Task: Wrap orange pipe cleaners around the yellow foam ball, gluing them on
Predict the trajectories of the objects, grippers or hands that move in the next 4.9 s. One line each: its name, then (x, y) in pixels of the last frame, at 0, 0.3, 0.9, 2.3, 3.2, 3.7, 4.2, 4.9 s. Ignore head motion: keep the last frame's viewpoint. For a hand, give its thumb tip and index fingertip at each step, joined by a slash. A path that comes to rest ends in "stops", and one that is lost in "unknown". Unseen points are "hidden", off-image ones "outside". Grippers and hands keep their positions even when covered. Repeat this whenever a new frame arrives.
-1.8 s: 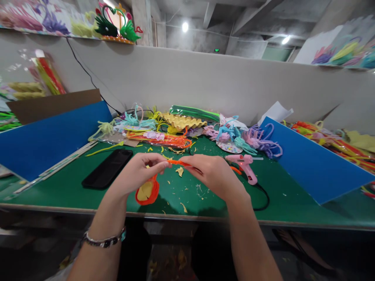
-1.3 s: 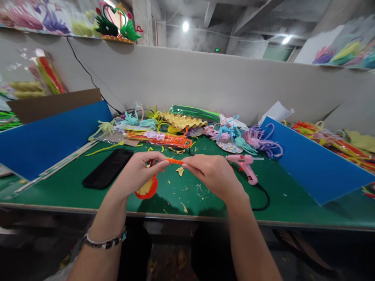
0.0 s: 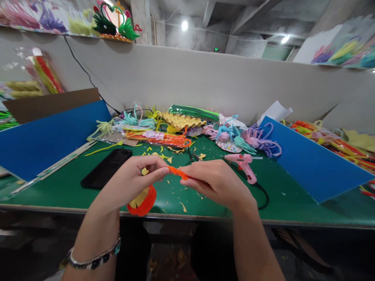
yellow foam ball wrapped with orange pipe cleaner: (142, 201) (151, 195) (155, 198) (148, 192) (152, 195) (170, 199) (164, 184) (161, 193)
left hand: (170, 169)/(165, 181) (175, 165)/(173, 173) (173, 159)/(167, 170) (171, 162)/(164, 171) (174, 162)/(178, 166) (174, 170)/(175, 180) (176, 169)/(175, 176) (180, 163)/(178, 167)
right hand: (180, 180)/(178, 182) (190, 162)/(199, 183) (189, 153)/(184, 155) (182, 157)/(176, 155) (180, 164)/(190, 173) (178, 166)/(179, 169) (185, 168)/(179, 166) (185, 162)/(184, 171)

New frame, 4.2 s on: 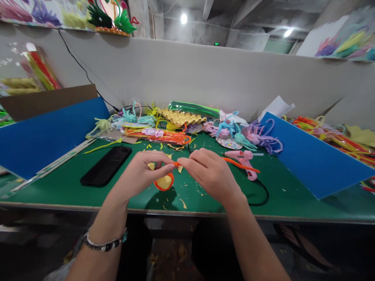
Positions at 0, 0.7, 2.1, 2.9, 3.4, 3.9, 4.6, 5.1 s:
yellow foam ball wrapped with orange pipe cleaner: (164, 181) (160, 190) (155, 186) (169, 185) (170, 194) (168, 189) (166, 190) (161, 191)
left hand: (176, 166)/(175, 173) (180, 160)/(178, 164) (174, 158)/(172, 171) (178, 160)/(175, 166) (176, 162)/(174, 173) (175, 165)/(173, 172) (182, 174)/(168, 182) (183, 168)/(176, 175)
right hand: (185, 164)/(178, 163) (185, 158)/(184, 167) (186, 160)/(180, 160) (187, 156)/(195, 170) (188, 157)/(185, 159) (185, 157)/(181, 159) (178, 171)/(174, 173) (183, 165)/(179, 169)

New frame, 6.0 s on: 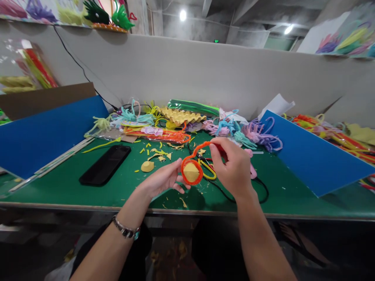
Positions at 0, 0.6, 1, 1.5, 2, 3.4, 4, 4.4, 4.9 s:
yellow foam ball wrapped with orange pipe cleaner: (191, 172) (189, 169) (185, 164) (184, 164) (185, 171) (183, 185) stops
left hand: (185, 159)/(190, 170) (188, 162)/(188, 157) (186, 161)/(187, 155) (187, 161)/(190, 160) (184, 160)/(194, 164) (182, 166)/(196, 180) (190, 179)/(194, 188) (191, 180)/(193, 189) (188, 181)/(185, 188)
right hand: (213, 145)/(207, 148) (218, 144)/(213, 146) (221, 144)/(216, 147) (200, 163)/(195, 153) (203, 156)/(199, 159) (197, 158)/(194, 159) (185, 170)/(184, 173) (197, 153)/(197, 158) (182, 165)/(179, 167)

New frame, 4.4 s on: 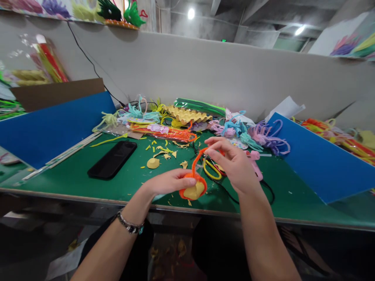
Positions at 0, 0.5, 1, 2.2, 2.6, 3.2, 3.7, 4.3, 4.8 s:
yellow foam ball wrapped with orange pipe cleaner: (193, 187) (191, 186) (192, 187) (156, 156) (168, 163) (175, 172) (182, 181) (181, 178) (181, 175)
left hand: (200, 179)/(199, 187) (197, 179)/(191, 186) (198, 174)/(198, 187) (148, 135)/(169, 154) (161, 146)/(177, 160) unknown
right hand: (206, 152)/(205, 157) (190, 163)/(186, 165) (201, 152)/(200, 156) (194, 210)/(205, 213) (188, 209)/(187, 215) (188, 182)/(190, 186) (185, 170)/(184, 174) (197, 156)/(198, 159) (194, 189)/(193, 188)

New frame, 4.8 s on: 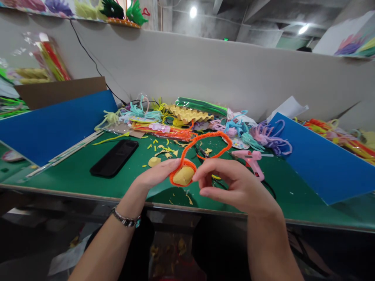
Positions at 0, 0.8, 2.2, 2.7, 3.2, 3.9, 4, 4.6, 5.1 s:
yellow foam ball wrapped with orange pipe cleaner: (183, 174) (185, 181) (162, 143) (160, 147) (172, 150) (186, 164) stops
pink hot glue gun: (253, 161) (253, 161) (252, 159) (258, 156) (258, 152) (230, 162) stops
left hand: (184, 159)/(192, 170) (190, 167)/(187, 185) (156, 141)/(163, 142) (155, 146)/(163, 145) (174, 150)/(173, 147) (191, 169)/(190, 159) stops
right hand: (197, 188)/(196, 187) (193, 160)/(190, 164) (249, 172)/(253, 179) (254, 162)/(255, 159) (239, 160)/(249, 164) (221, 172)/(228, 178) (221, 173)/(227, 179) (223, 172)/(228, 177) (225, 172)/(231, 177)

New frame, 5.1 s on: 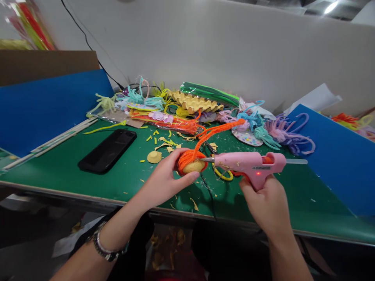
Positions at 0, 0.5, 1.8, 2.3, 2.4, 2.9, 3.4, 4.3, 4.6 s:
yellow foam ball wrapped with orange pipe cleaner: (192, 163) (190, 163) (188, 161) (184, 156) (184, 155) (188, 158) (188, 158) (178, 151) (182, 156)
pink hot glue gun: (254, 165) (254, 166) (254, 166) (248, 169) (255, 166) (254, 167) (253, 169) (266, 162) (270, 163)
left hand: (199, 172)/(197, 156) (197, 172)/(195, 154) (198, 168)/(188, 157) (190, 155)/(183, 155) (189, 153)/(184, 153) (198, 161)/(188, 156) (196, 160)/(187, 156) (180, 151)/(179, 147) (186, 158)/(180, 149)
right hand: (242, 177)/(249, 183) (237, 176)/(247, 185) (245, 178)/(250, 184) (236, 178)/(247, 186) (232, 176)/(247, 184) (238, 175)/(244, 175) (242, 177)/(246, 179) (240, 170)/(252, 175) unknown

